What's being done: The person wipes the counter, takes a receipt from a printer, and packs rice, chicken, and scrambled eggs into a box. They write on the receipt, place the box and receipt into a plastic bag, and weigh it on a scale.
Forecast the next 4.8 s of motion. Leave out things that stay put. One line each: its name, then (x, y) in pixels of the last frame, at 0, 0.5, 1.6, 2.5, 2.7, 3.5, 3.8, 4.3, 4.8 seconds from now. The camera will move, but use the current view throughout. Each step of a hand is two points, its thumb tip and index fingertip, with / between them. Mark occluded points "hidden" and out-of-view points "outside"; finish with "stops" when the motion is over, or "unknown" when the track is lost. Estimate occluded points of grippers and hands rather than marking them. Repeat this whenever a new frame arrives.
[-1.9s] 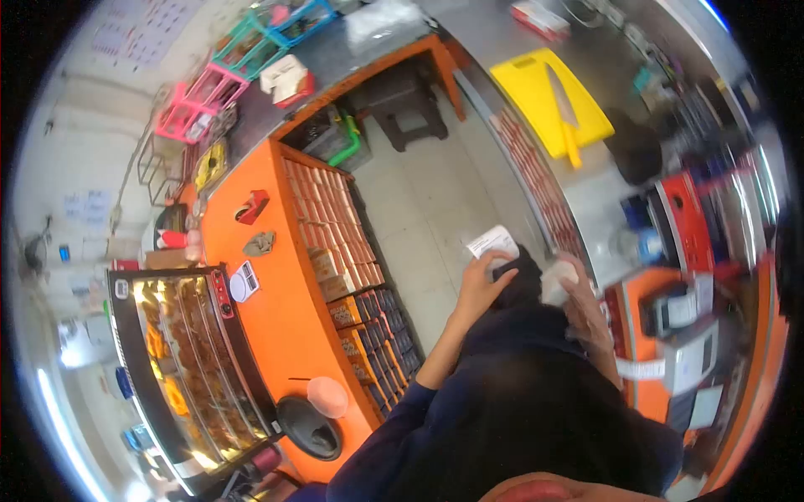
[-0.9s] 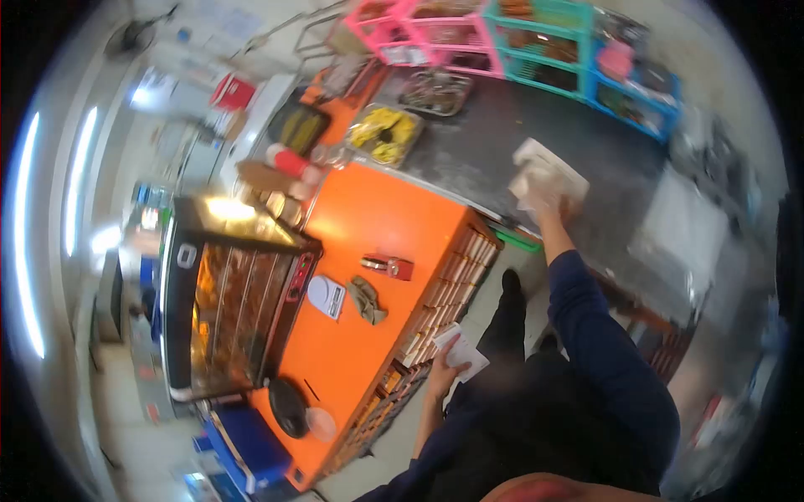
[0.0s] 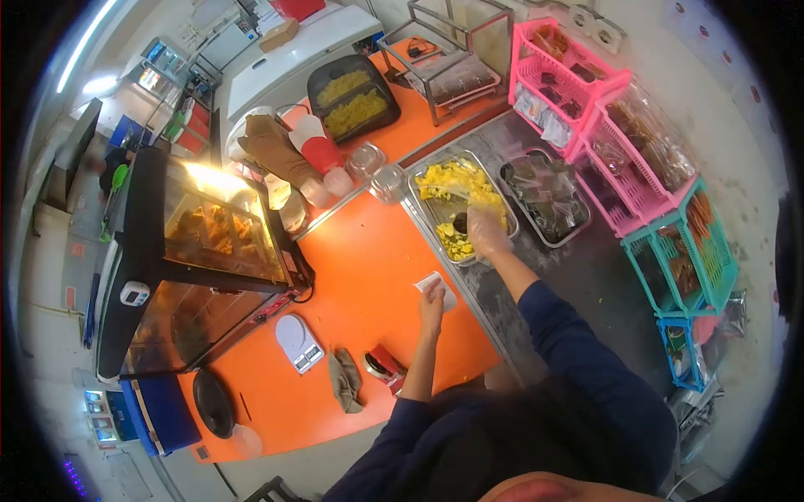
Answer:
white paper receipt: (436, 290) (435, 253) (435, 251) (444, 268) (446, 272) (449, 325) (457, 316) (510, 317) (462, 349)
black serving scoop: (461, 223) (455, 182) (450, 231) (580, 388) (581, 387) (448, 214) stops
portion of scrambled egg: hidden hidden (449, 239) (576, 387) (563, 378) stops
left hand: (442, 284)/(438, 274) (454, 253)/(446, 240) (453, 251)/(446, 238) (456, 253)/(450, 243) (452, 253)/(446, 244) (457, 330)/(454, 303) (464, 322)/(462, 294) (512, 335)/(512, 289) (470, 359)/(458, 317)
right hand: (475, 218)/(474, 218) (456, 190)/(465, 167) (452, 236)/(452, 222) (577, 397)/(582, 396) (574, 390)/(591, 384) (663, 283)/(663, 282) (685, 271)/(685, 275) (675, 277)/(675, 282) (652, 258)/(647, 261)

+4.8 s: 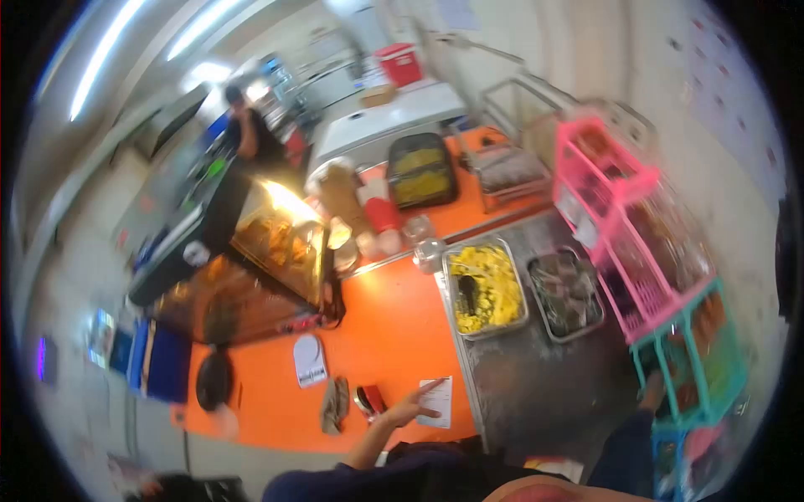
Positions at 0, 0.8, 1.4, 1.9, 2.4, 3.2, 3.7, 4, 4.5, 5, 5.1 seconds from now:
white paper receipt: (435, 402) (478, 407) (477, 419) (592, 401) (592, 412) (543, 414) (565, 444) (526, 432) (399, 391) (432, 380) (473, 393)
brown sauce packet: hidden (582, 470) outside outside outside outside outside outside hidden hidden hidden
small bag of green sauce: hidden hidden hidden hidden hidden hidden hidden hidden hidden (581, 462) (558, 482)
left hand: (438, 412)/(441, 374) (471, 421)/(491, 386) (472, 432)/(495, 397) (611, 395)/(639, 366) (602, 403)/(624, 386) (522, 437)/(560, 397) (544, 467)/(586, 432) (516, 453)/(544, 413) (406, 402)/(404, 369) (435, 390)/(441, 360) (472, 403)/(487, 374)
right hand: (659, 364)/(655, 369) (578, 493)/(581, 479) outside/(567, 501) outside/(565, 496) outside outside/(636, 467) outside (546, 491)/(544, 499) (575, 315)/(575, 315) (580, 466)/(582, 459) (566, 492)/(564, 487)

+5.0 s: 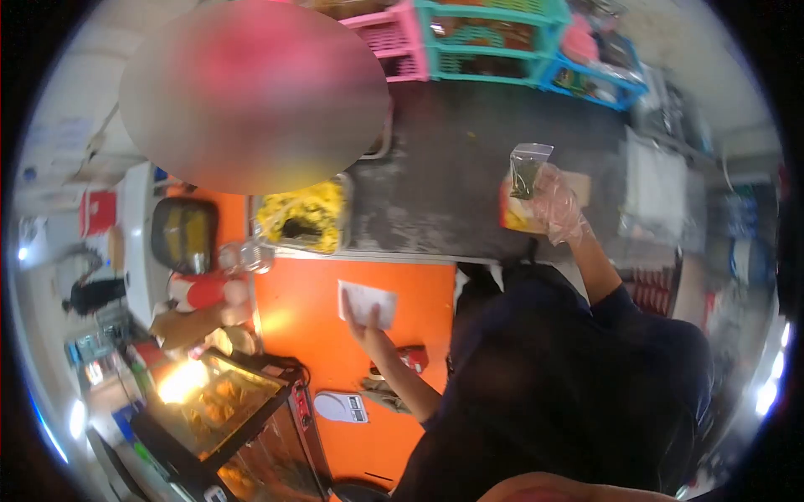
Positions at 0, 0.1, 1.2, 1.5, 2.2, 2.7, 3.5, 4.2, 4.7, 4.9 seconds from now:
white paper receipt: (367, 305) (386, 267) (491, 149) (431, 222) (481, 206) (423, 236) (380, 481) (442, 332) (565, 207) (567, 202)
red and white takeaway box: (543, 203) (543, 203) (543, 203) (543, 203) (551, 204) (578, 129) stops
portion of scrambled egg: (516, 221) (516, 221) (516, 221) (516, 221) (523, 217) hidden hidden hidden (556, 147) (556, 147)
small bag of green sauce: (528, 171) (542, 201) (565, 192) (572, 190) (551, 203) hidden hidden (576, 139) stops
black pen: (378, 478) (378, 478) (378, 478) (378, 478) (378, 478) (378, 478) (374, 476) (448, 366) (635, 242) (613, 211)
left hand: (379, 305)/(346, 289) (403, 272)/(375, 245) (560, 148)/(526, 125) (496, 202)/(460, 193) (516, 204)/(508, 201) (449, 274)/(440, 263) (385, 476)/(380, 479) (446, 370)/(438, 363) (577, 224)/(586, 200) (583, 217)/(580, 181)
right hand: (532, 173)/(525, 169) (558, 196)/(551, 197) (569, 161)/(561, 129) (490, 50)/(495, 43) (580, 218)/(573, 212) (590, 157)/(582, 155) (509, 271)/(511, 266) (448, 342)/(451, 344) (629, 231)/(619, 225) (604, 200)/(599, 203)

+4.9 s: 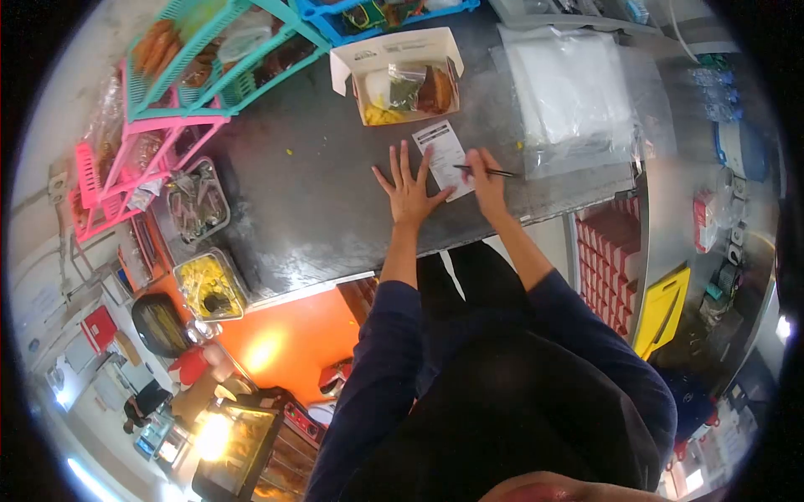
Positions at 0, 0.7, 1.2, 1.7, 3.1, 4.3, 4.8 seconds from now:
red and white takeaway box: (401, 80) (401, 80) (401, 80) (403, 80) (345, 227) (335, 241) (331, 227)
black pen: (486, 171) (469, 172) (476, 173) (453, 176) stops
left hand: (454, 185)/(429, 144) (453, 191)/(425, 142) (453, 189)/(425, 143) (363, 115)/(327, 111) (363, 260)/(334, 234) (359, 255)/(343, 247) (348, 242)/(318, 226)
right hand: (474, 155)/(469, 160) (450, 159)/(452, 164) (462, 156)/(463, 158) (459, 88)/(468, 59) (376, 245)/(316, 228) (358, 363)/(359, 357) (353, 241)/(359, 253)

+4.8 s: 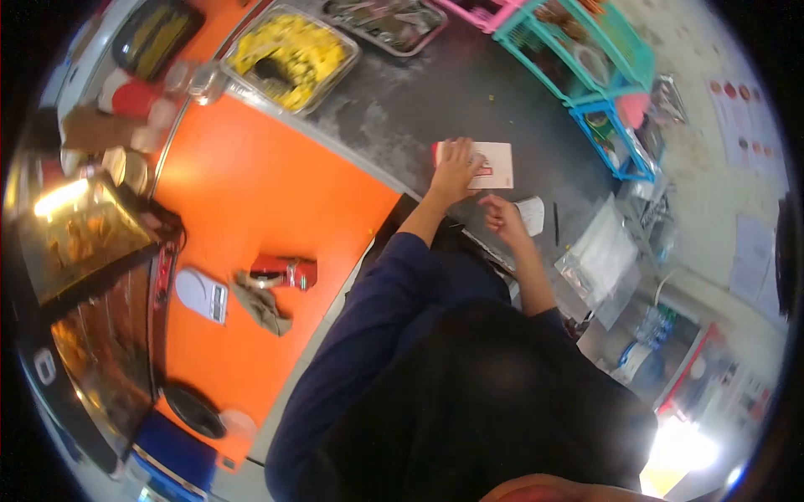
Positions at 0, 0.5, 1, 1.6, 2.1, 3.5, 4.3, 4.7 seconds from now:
white paper receipt: (531, 216) (531, 216) (505, 210) (318, 342) (307, 336) (386, 197) (471, 162) (469, 159)
left hand: (477, 185)/(482, 155) (476, 186)/(485, 158) (495, 219)/(474, 179) (323, 353)/(290, 346) (302, 346)/(263, 350) (367, 198)/(359, 175) (440, 150)/(428, 139) (431, 156)/(430, 146)
right hand: (490, 190)/(482, 199) (483, 184)/(478, 194) (509, 209)/(508, 199) (289, 290)/(295, 282) (294, 306)/(298, 302) (428, 216)/(434, 229) (507, 165)/(509, 174) (509, 192)/(512, 199)

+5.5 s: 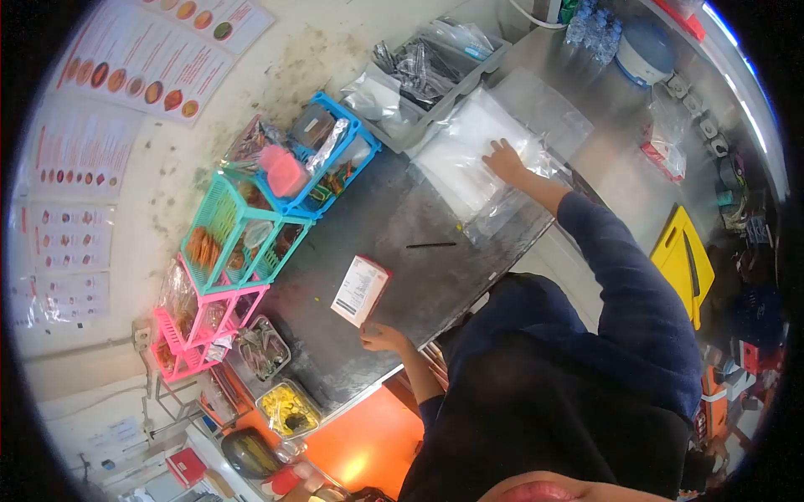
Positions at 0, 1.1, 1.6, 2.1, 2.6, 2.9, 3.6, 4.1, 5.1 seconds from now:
white paper receipt: (357, 287) (357, 287) (357, 287) (357, 287) (357, 287) (357, 287) (357, 287) (357, 287) (417, 304)
red and white takeaway box: (361, 290) (361, 290) (361, 290) (361, 290) (361, 290) (361, 290) (361, 290) (361, 290) (419, 313)
clear plastic carrier bag: (484, 157) (457, 181) (476, 204) (454, 263) (420, 263) (412, 273) (444, 331) (439, 300) (455, 300)
left hand: (371, 320)/(361, 324) (451, 216)/(450, 172) (412, 239)/(420, 231) (433, 261)/(434, 274) (392, 287)/(386, 283) (371, 317)/(367, 319) (435, 365)/(426, 353) (438, 334)/(407, 328) (442, 333)/(419, 317)
right hand: (497, 161)/(494, 156) (483, 98)/(477, 94) (507, 126)/(505, 123) (459, 255)/(463, 247) (442, 224)/(438, 221) (450, 206)/(440, 196) (458, 294)/(437, 289) (449, 261)/(439, 253) (438, 313)/(385, 302)

